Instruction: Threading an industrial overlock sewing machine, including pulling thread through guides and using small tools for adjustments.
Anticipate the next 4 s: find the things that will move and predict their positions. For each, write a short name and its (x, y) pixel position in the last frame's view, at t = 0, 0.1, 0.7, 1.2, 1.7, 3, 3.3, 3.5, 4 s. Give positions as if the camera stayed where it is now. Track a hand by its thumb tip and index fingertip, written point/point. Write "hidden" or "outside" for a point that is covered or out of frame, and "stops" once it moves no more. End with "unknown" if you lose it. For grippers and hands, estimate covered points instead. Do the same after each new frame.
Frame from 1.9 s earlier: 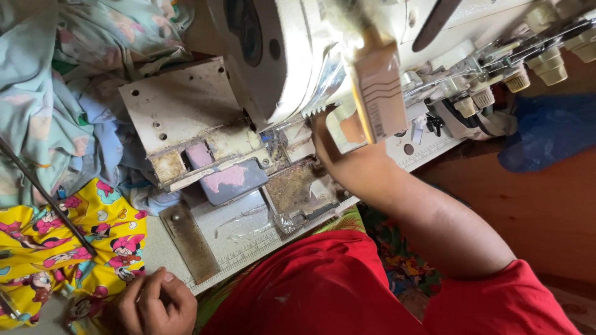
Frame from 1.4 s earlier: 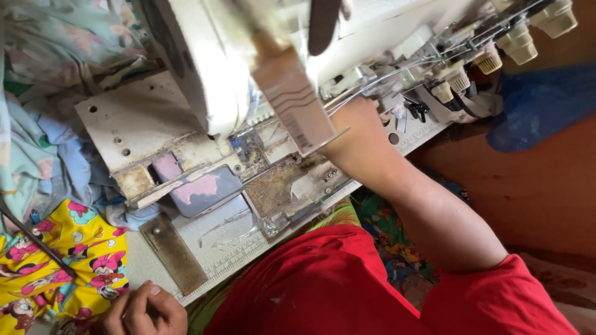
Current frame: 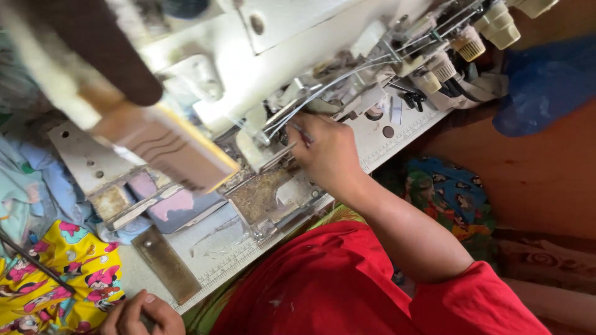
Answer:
right hand: (294, 127)/(300, 134) (295, 129)/(288, 118) (300, 142)/(293, 141) (257, 153)/(273, 176) (297, 118)/(304, 131) (288, 166)/(300, 162) (268, 152)/(275, 162) (282, 136)/(284, 138) (299, 127)/(298, 134)

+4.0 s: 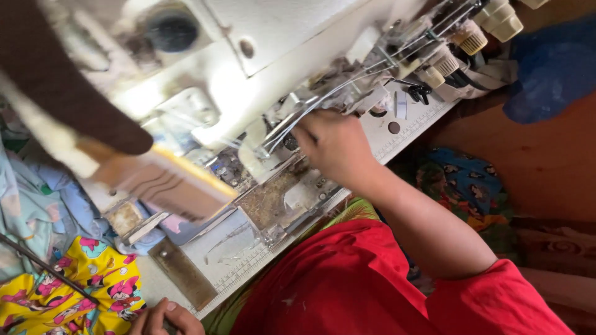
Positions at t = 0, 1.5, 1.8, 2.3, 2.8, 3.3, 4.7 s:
right hand: (299, 128)/(299, 135) (300, 122)/(296, 123) (303, 127)/(301, 123) (297, 139)/(316, 151) (297, 142)/(302, 151) (303, 156)/(297, 158) (308, 146)/(296, 139)

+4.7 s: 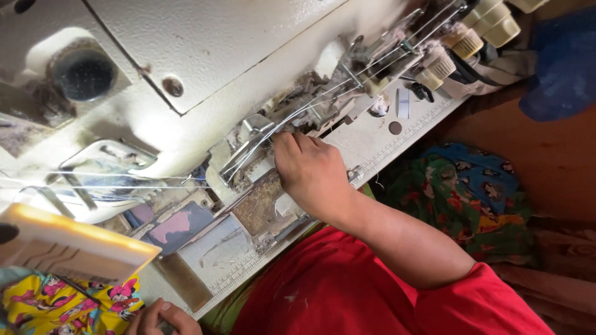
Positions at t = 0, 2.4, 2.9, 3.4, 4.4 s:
left hand: (159, 302)/(157, 303) (148, 313)/(156, 306) (152, 309)/(154, 305) (151, 308)/(155, 305) (158, 306)/(159, 304)
right hand: (296, 155)/(283, 148) (349, 174)/(342, 156) (315, 163)/(313, 163) (291, 139)/(320, 153) (291, 150)/(293, 145)

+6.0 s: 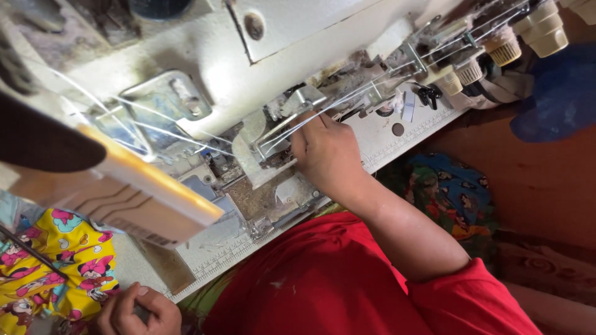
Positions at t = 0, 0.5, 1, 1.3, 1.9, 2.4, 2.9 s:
right hand: (306, 130)/(310, 139) (295, 122)/(297, 127) (303, 137)/(289, 114) (306, 137)/(295, 142) (289, 115)/(289, 123) (296, 132)/(303, 130) (294, 127)/(302, 132)

